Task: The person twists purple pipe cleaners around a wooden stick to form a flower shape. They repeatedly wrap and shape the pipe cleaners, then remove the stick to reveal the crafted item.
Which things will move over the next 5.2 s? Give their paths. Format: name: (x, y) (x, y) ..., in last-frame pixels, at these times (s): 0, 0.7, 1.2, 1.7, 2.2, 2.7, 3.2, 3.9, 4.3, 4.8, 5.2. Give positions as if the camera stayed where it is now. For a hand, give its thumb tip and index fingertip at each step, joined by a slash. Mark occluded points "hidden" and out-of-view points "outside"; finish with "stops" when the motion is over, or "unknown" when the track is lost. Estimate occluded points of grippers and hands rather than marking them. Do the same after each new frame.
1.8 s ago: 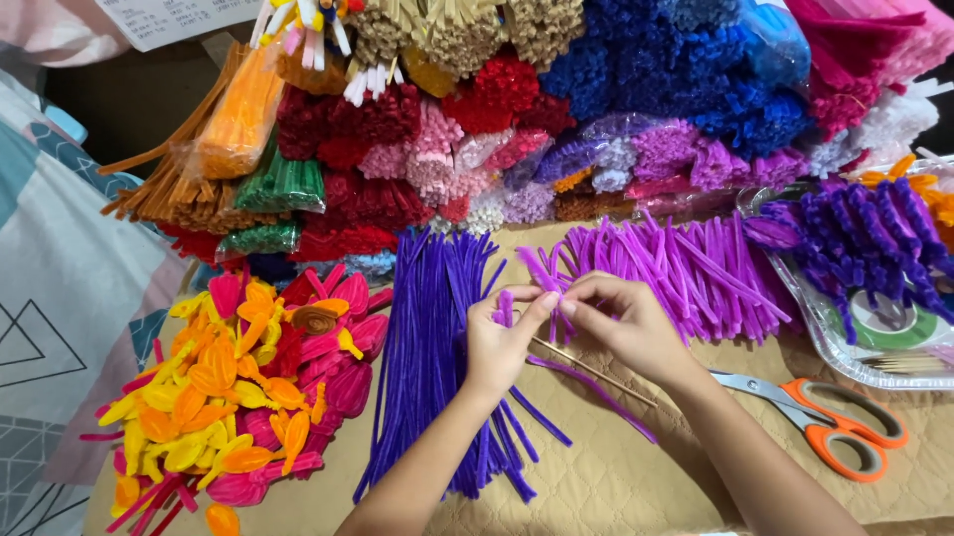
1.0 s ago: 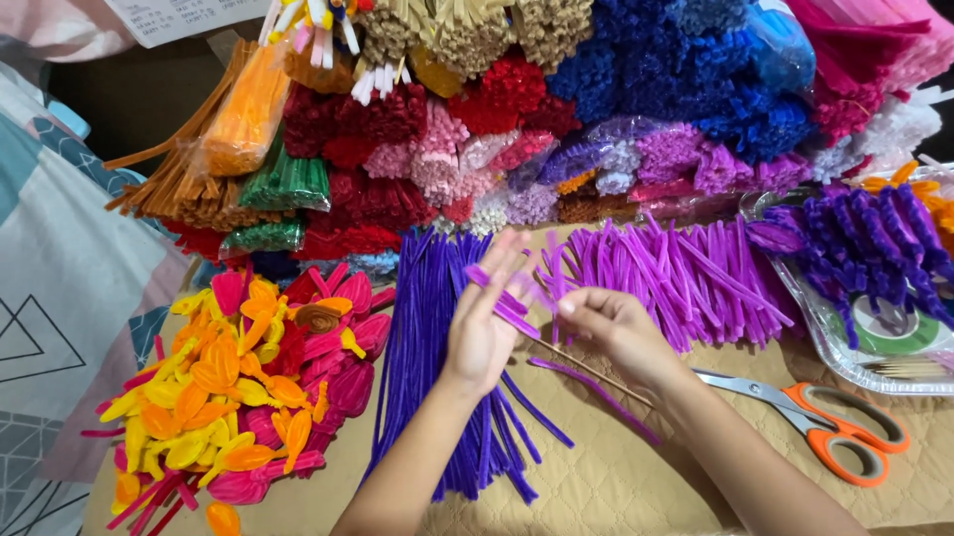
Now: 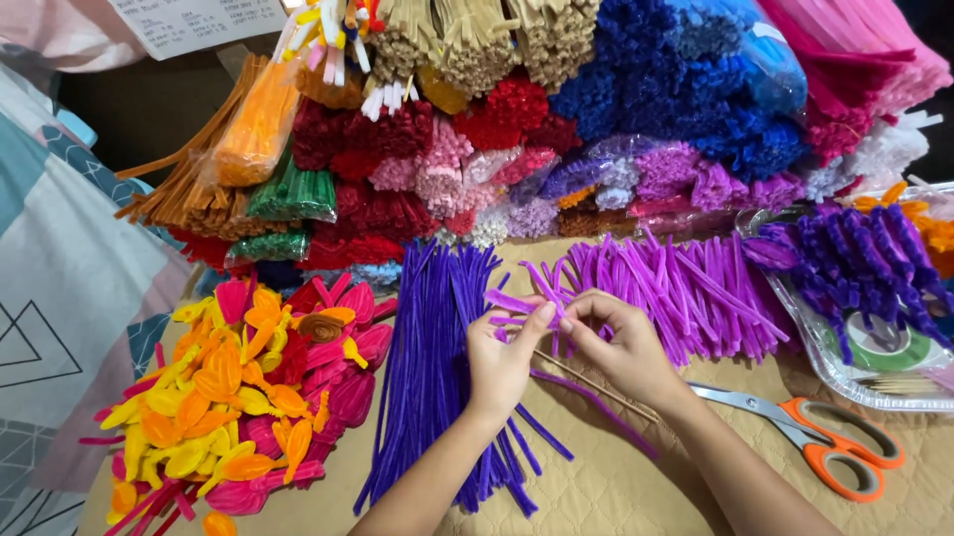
bunch of short magenta pipe cleaners: (531, 308) (539, 301) (554, 297) (497, 284) (543, 294) (529, 291) (531, 297) (547, 294) (543, 299) (553, 300) (541, 303)
left hand: (560, 309)/(549, 300) (571, 317)/(561, 308) (570, 325)/(568, 329) (515, 284)/(526, 280) (563, 312)/(557, 314) (549, 301)/(547, 300) (561, 306)/(558, 313) (561, 316)/(555, 304) (559, 311)/(552, 305) (575, 316)/(563, 307) (501, 277)/(485, 264)
right hand: (562, 327)/(560, 330) (565, 324)/(559, 323) (563, 337)/(556, 332) (524, 368)/(517, 365) (565, 323)/(560, 318) (560, 331)/(556, 321) (553, 334)/(551, 331) (567, 319)/(561, 317) (562, 314)/(558, 316) (574, 300)/(567, 308) (568, 312)/(565, 315)

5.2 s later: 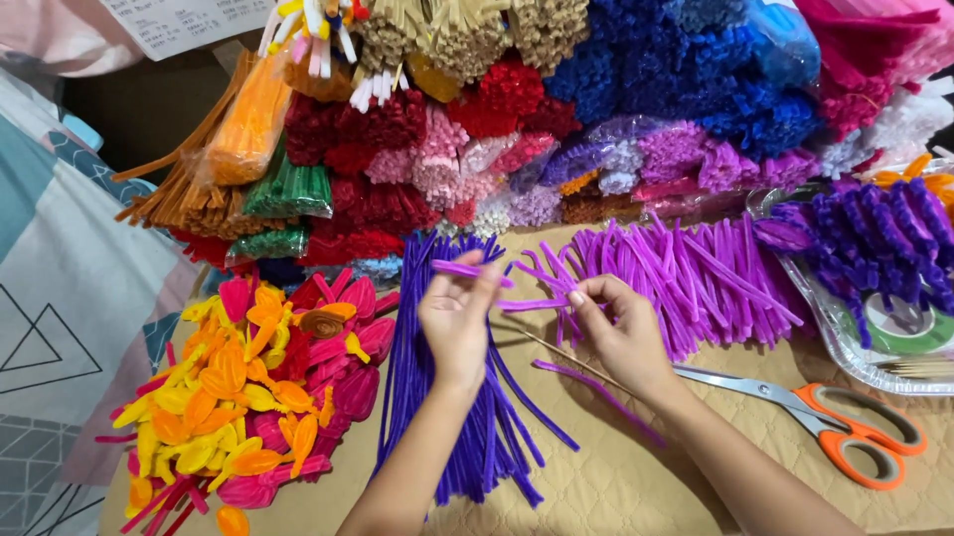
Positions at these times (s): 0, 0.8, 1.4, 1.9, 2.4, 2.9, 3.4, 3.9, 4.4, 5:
bunch of short magenta pipe cleaners: (540, 292) (520, 297) (529, 292) (465, 293) (394, 293) (359, 312) (400, 259) (480, 243) (395, 263) (515, 287)
long dark purple pipe cleaner: hidden hidden hidden hidden hidden hidden hidden (553, 272) (503, 246) (575, 357)
left hand: (498, 266)/(482, 253) (549, 288)/(509, 274) (529, 284)/(506, 268) (554, 348)/(564, 341) (422, 282)/(453, 268) (389, 290)/(400, 247) (429, 235)/(445, 193) (510, 221)/(529, 195) (413, 233)/(428, 208) (549, 272)/(564, 263)
right hand: (568, 300)/(565, 303) (548, 304)/(546, 304) (567, 305)/(561, 306) (524, 337)/(534, 323) (490, 276)/(484, 259) (462, 315)/(472, 329) (469, 323)/(474, 330) (567, 285)/(561, 286) (641, 272)/(636, 267) (578, 275)/(580, 256)

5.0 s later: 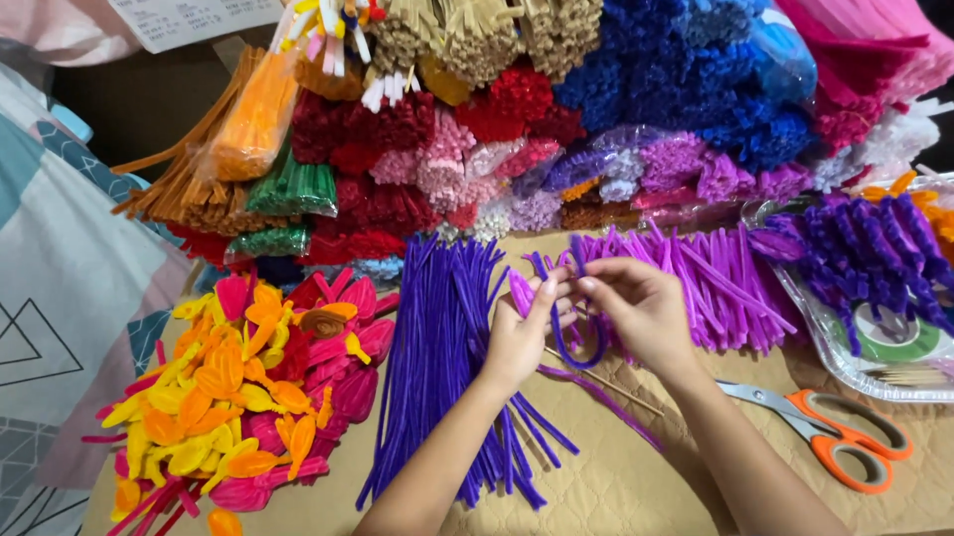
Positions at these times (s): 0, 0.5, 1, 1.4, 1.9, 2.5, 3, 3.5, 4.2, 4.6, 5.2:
bunch of short magenta pipe cleaners: (520, 293) (526, 301) (527, 303) (448, 286) (432, 291) (501, 283) (490, 282) (542, 323) (525, 307) (529, 309) (550, 346)
long dark purple pipe cleaner: (580, 363) (575, 370) (572, 380) (545, 314) (531, 304) (564, 319) (536, 300) (586, 379) (634, 446) (637, 444) (600, 437)
left hand: (555, 279)/(569, 270) (567, 272)/(583, 272) (564, 272)/(582, 280) (469, 253)/(485, 237) (439, 257)/(453, 238) (555, 281)/(570, 257) (530, 273)/(552, 260) (581, 343)/(599, 339) (562, 321)/(581, 304) (561, 325)/(580, 309) (567, 369)/(562, 384)
right hand: (584, 282)/(586, 264) (573, 294)/(567, 283) (562, 304)/(577, 288) (532, 326)/(552, 287) (541, 319)/(541, 302) (568, 316)/(561, 315) (578, 316)/(580, 306) (600, 306)/(593, 318) (580, 364)/(586, 380) (581, 368)/(593, 384) (571, 343)/(571, 345)

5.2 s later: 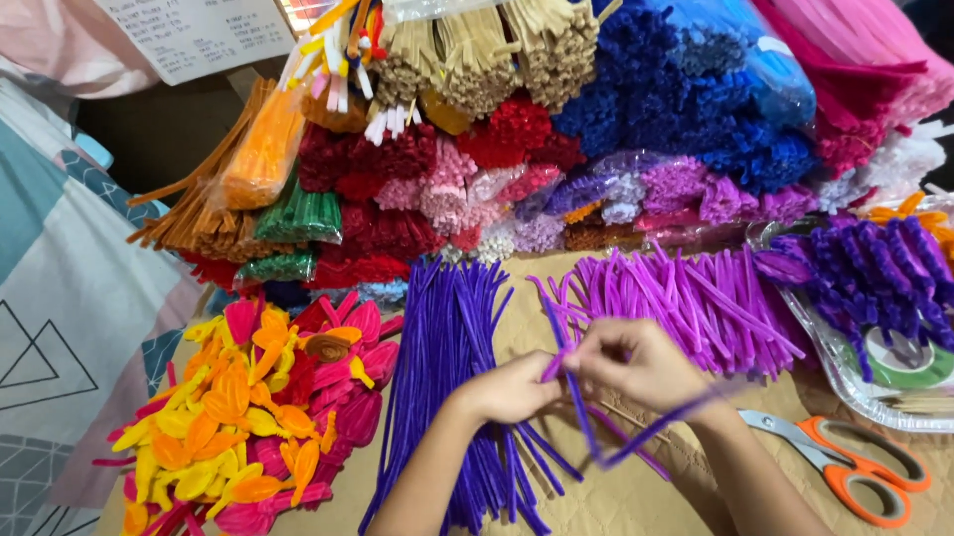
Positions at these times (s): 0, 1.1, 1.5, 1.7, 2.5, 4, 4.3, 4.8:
bunch of short magenta pipe cleaners: (553, 368) (553, 346) (572, 364) (567, 359) (541, 401) (525, 473) (527, 467) (537, 422)
long dark purple pipe cleaner: (602, 462) (591, 452) (577, 435) (576, 358) (558, 404) (569, 442) (571, 437) (577, 406)
left hand: (570, 391)/(565, 407) (578, 355)/(565, 380) (571, 374)/(568, 390) (563, 369)/(558, 391) (538, 411)/(513, 428) (560, 443)/(561, 450) (562, 435)/(562, 438) (565, 413)/(566, 411)
right hand: (572, 365)/(573, 367) (578, 353)/(566, 348) (601, 323)/(590, 322) (693, 258)/(696, 252) (557, 406)/(551, 399) (580, 452)/(563, 433) (585, 452)/(566, 433) (585, 406)/(578, 395)

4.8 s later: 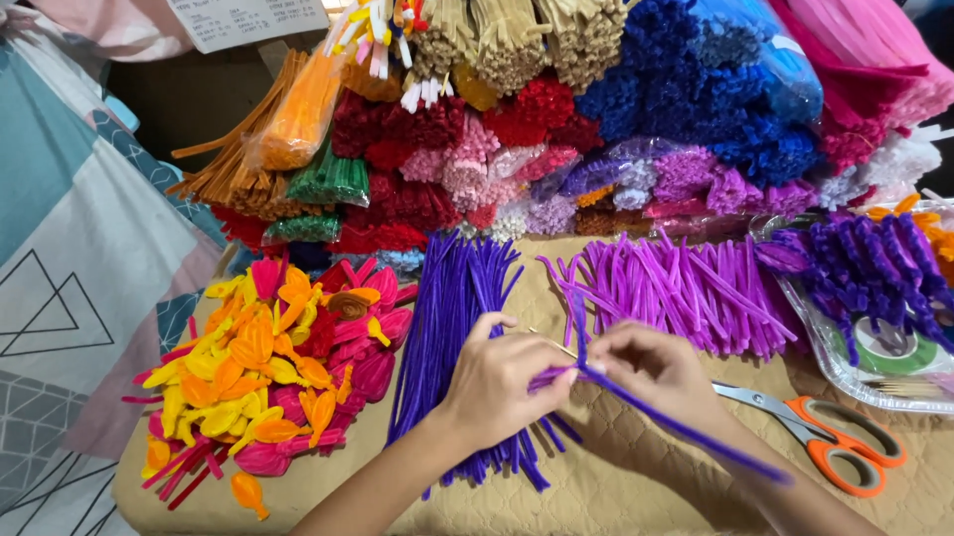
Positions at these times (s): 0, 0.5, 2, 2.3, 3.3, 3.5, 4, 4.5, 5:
bunch of short magenta pipe cleaners: (547, 378) hidden (583, 367) (591, 376) (552, 422) (516, 356) (516, 354) (528, 364) (519, 348)
long dark purple pipe cleaner: (584, 368) (602, 336) (594, 331) (598, 336) (588, 378) (538, 302) (543, 302) (558, 314) (545, 301)
thin wooden stick: (556, 345) (556, 345) (631, 303) (597, 336) (600, 380) (540, 302) (541, 303) (555, 315) (538, 304)
left hand: (574, 371)/(575, 370) (579, 353)/(577, 352) (593, 342)/(595, 341) (600, 349)/(599, 343) (585, 380)/(566, 383) (537, 310)/(525, 320) (538, 308)/(525, 323) (548, 322)/(535, 337) (532, 313)/(526, 327)
right hand: (592, 370)/(585, 360) (605, 352)/(601, 355) (658, 325)/(641, 314) (635, 339)/(624, 327) (628, 307)/(629, 297) (605, 364)/(591, 363) (612, 359)/(600, 355) (617, 370)/(605, 372) (608, 344)/(596, 341)

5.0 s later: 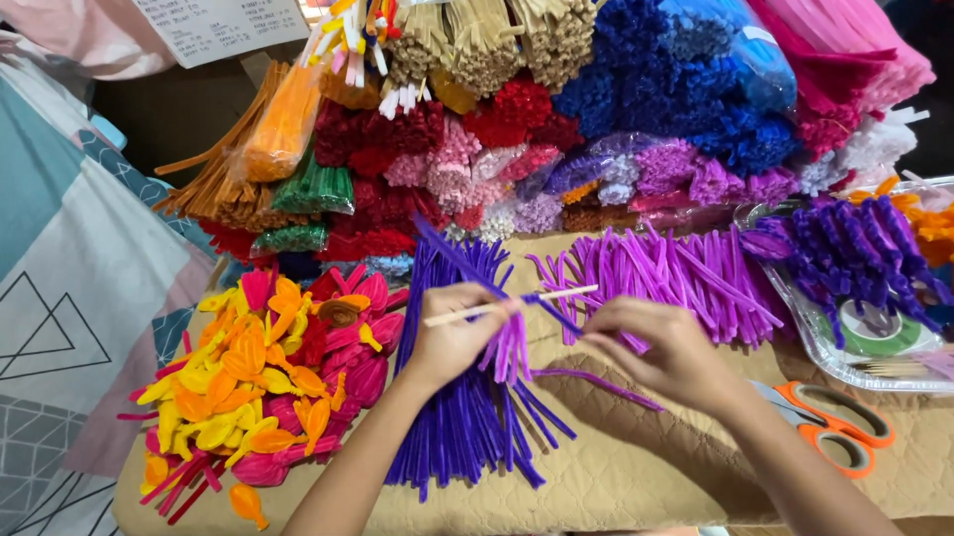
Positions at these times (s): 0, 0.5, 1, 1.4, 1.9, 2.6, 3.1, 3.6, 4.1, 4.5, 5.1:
bunch of short magenta pipe cleaners: (507, 347) (515, 364) (517, 375) (516, 372) (517, 390) (538, 392) (564, 355) (594, 336) (595, 345) (593, 339) (575, 360)
long dark purple pipe cleaner: (531, 299) (539, 318) (540, 330) (531, 321) (539, 342) (560, 341) (584, 319) (592, 309) (591, 319) (592, 313) (566, 334)
thin wooden stick: (513, 304) (519, 324) (520, 335) (517, 328) (530, 346) (554, 344) (574, 317) (586, 306) (582, 318) (581, 312) (559, 338)
left hand: (519, 312)/(513, 326) (525, 323)/(515, 336) (524, 335)/(514, 346) (518, 330)/(513, 342) (526, 352)/(523, 351) (560, 367)/(554, 348) (538, 334)/(501, 276) (532, 363)/(539, 357) (550, 361)/(553, 354) (553, 357)/(552, 353) (529, 305)/(523, 304)
right hand: (595, 339)/(583, 336) (601, 330)/(588, 325) (597, 328)/(584, 325) (585, 338)/(579, 332) (590, 359)/(587, 364) (576, 351)/(560, 344) (588, 338)/(579, 335) (601, 319)/(602, 319) (602, 328)/(592, 324) (603, 326)/(591, 323) (589, 337)/(574, 331)

